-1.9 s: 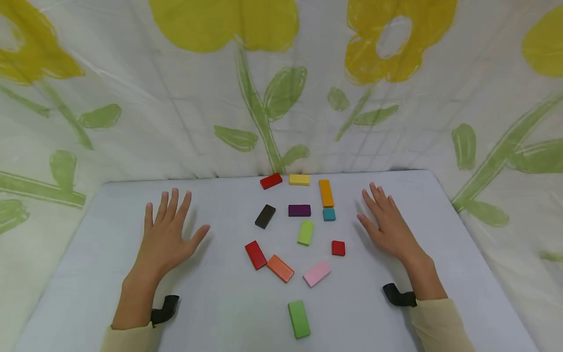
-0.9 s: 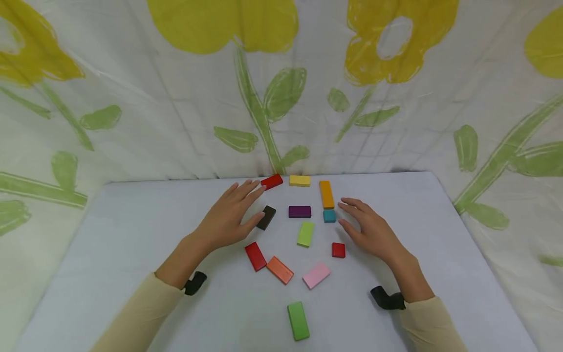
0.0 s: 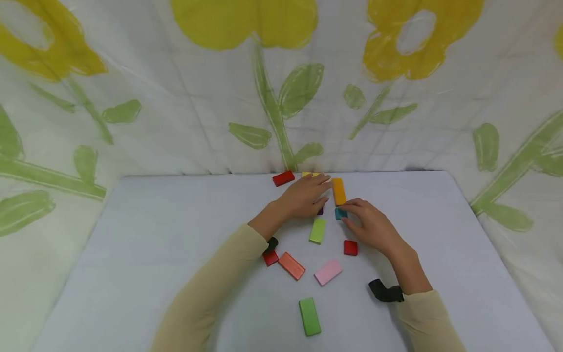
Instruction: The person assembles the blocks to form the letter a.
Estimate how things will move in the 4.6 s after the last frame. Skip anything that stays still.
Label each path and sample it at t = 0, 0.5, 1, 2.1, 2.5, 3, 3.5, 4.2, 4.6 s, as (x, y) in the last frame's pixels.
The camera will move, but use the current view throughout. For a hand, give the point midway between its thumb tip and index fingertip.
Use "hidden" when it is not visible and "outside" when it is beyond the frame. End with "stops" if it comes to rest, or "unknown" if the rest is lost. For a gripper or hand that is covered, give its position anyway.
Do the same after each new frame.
left hand: (326, 192) (336, 193) (334, 201) stops

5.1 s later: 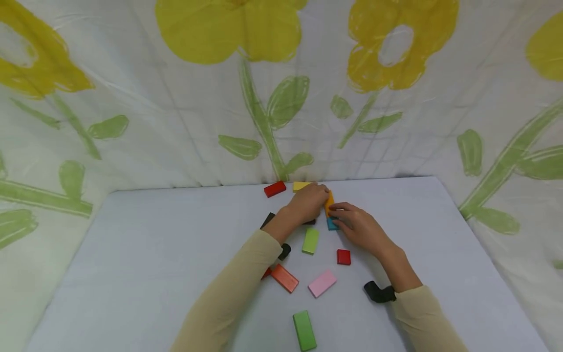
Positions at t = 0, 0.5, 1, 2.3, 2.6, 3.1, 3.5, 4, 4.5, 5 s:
left hand: (320, 202) (318, 205) (311, 200) (305, 191) stops

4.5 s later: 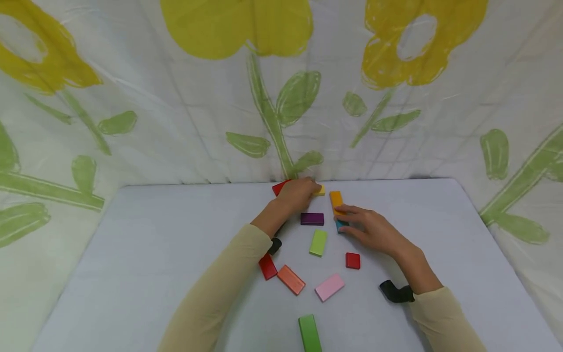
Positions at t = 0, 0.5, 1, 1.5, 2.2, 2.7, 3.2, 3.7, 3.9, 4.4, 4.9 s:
left hand: (314, 193) (315, 193) (316, 193) (319, 195) (321, 195) (321, 195) (322, 195) (315, 192) (299, 190) (282, 189) (284, 187)

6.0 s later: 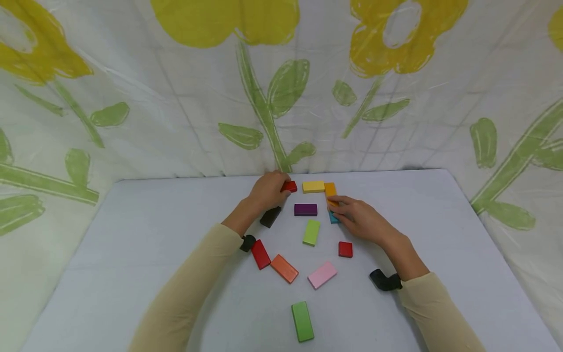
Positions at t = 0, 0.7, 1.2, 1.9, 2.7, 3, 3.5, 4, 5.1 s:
left hand: (286, 187) (292, 188) (293, 188) (293, 188) (295, 200) (298, 205) (303, 222) (310, 233) (312, 237)

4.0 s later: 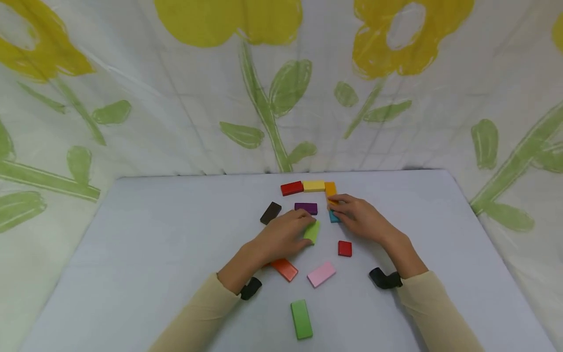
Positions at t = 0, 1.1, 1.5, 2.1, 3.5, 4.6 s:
lime green rectangular block: (312, 232) (313, 233) (312, 233) (320, 233) (336, 237) (341, 234)
left hand: (310, 233) (312, 236) (311, 236) (319, 236) (333, 242) (333, 243)

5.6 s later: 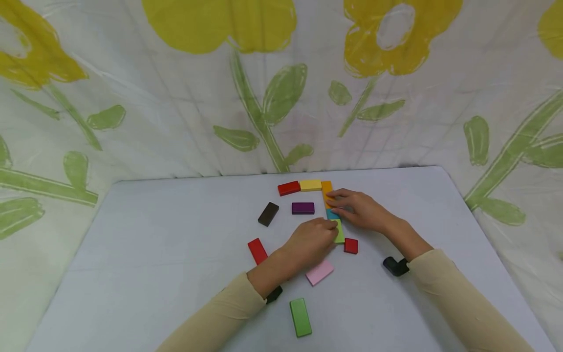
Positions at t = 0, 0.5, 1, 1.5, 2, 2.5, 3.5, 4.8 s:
purple rectangular block: (303, 208) (303, 208) (303, 208) (303, 208) (303, 208) (304, 208) (306, 207) (316, 212)
left hand: (332, 240) (315, 233) (298, 222) (298, 214) (297, 209) (300, 207) (303, 209) (312, 213)

